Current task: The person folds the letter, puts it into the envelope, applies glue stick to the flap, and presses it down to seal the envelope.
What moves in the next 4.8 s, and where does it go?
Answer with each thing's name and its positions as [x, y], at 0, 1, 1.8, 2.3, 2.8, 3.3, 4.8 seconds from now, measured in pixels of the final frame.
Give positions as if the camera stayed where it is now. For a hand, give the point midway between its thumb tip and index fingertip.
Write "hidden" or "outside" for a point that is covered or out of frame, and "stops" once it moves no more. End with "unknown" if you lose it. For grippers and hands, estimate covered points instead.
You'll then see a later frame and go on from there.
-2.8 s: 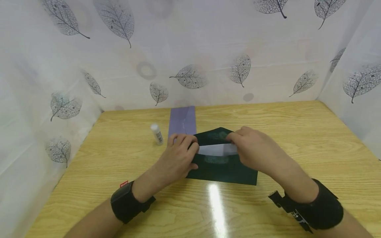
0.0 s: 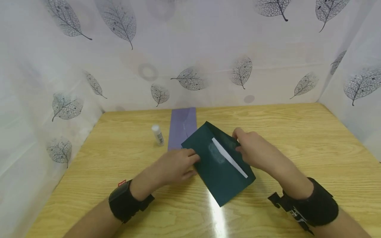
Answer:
folded white letter: [229, 158] [227, 166] stops
white glue stick: [158, 136] [158, 136] [160, 139] [173, 134] [198, 138] [213, 164] [209, 160]
translucent glue stick cap: [156, 129] [156, 129] [161, 131] [165, 132] [183, 142] [201, 163] [194, 157]
left hand: [197, 168] [194, 170] [159, 135] [170, 135] [186, 145] [204, 164] [203, 158]
right hand: [235, 145] [231, 152] [232, 144] [227, 139] [224, 137] [206, 164] [204, 160]

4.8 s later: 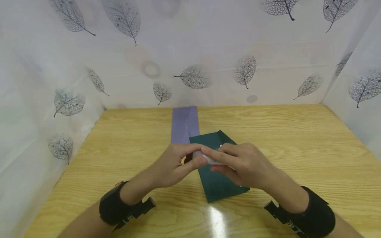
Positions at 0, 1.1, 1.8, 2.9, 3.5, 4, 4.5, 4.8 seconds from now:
white glue stick: [214, 160] [225, 152] [226, 148] [219, 152] [222, 151] [220, 151] [222, 156] [222, 152]
translucent glue stick cap: [198, 157] hidden hidden [159, 147] stops
left hand: [207, 158] [169, 131] [158, 146] [210, 160] [207, 158] [210, 161] [205, 167] [210, 166]
right hand: [208, 160] [217, 152] [219, 147] [218, 153] [221, 151] [221, 152] [221, 156] [221, 150]

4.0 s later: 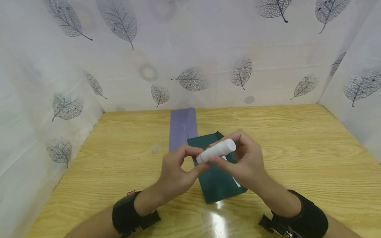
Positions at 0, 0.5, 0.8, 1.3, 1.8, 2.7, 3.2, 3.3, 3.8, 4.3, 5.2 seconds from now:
dark green envelope: [218, 167] [218, 167] [218, 167] [218, 167] [218, 167] [218, 167] [217, 169] [218, 170] [217, 173] stops
folded white letter: [235, 179] [235, 179] [235, 179] [235, 179] [235, 179] [235, 179] [227, 167] [228, 168] [226, 171] [227, 173] [227, 177]
white glue stick: [215, 151] [217, 156] [217, 152] [216, 148] [224, 140] [223, 137] [223, 145] [222, 146] [220, 152] [219, 159] [222, 167]
left hand: [206, 161] [201, 167] [206, 167] [207, 166] [210, 166] [202, 181] [201, 183] [200, 184] [200, 187] stops
right hand: [216, 152] [217, 156] [217, 150] [216, 147] [223, 139] [219, 136] [217, 145] [218, 147] [215, 155] [216, 162] [219, 171]

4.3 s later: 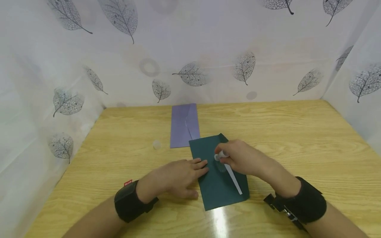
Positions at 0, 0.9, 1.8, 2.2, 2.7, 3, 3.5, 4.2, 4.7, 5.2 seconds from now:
white glue stick: [221, 155] [224, 164] [223, 160] [225, 162] [222, 157] [225, 162] [225, 162] [225, 154] [224, 145] [216, 148]
right hand: [218, 158] [221, 167] [221, 163] [221, 164] [220, 161] [222, 166] [221, 165] [219, 155] [226, 145] [226, 148]

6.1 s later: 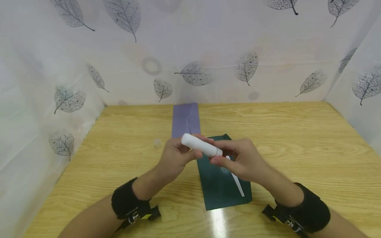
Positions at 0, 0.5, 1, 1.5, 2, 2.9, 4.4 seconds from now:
white glue stick: [202, 146] [205, 151] [200, 145] [204, 145] [201, 145] [207, 140] [208, 139]
translucent glue stick cap: [158, 143] [158, 143] [158, 143] [158, 143] [158, 143] hidden [166, 132]
left hand: [204, 148] [208, 149] [202, 148] [202, 144] [197, 139] [185, 133] [168, 131]
right hand: [210, 157] [216, 165] [208, 157] [214, 157] [210, 156] [216, 151] [216, 150]

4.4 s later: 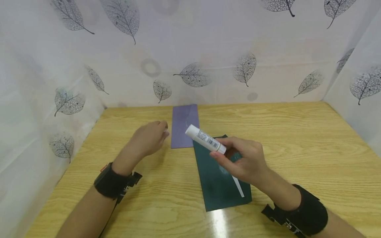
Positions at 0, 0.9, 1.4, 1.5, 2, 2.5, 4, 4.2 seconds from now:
white glue stick: [206, 140] [204, 141] [204, 143] [204, 143] [203, 145] [203, 144] [162, 128] [158, 130]
translucent glue stick cap: [166, 133] [180, 129] [182, 131] [182, 131] [187, 138] [186, 135] [159, 121] [156, 123]
left hand: [167, 132] [179, 128] [181, 131] [182, 131] [188, 137] [189, 137] [162, 123] [158, 125]
right hand: [214, 151] [213, 152] [212, 153] [212, 153] [212, 154] [212, 153] [232, 143] [234, 146]

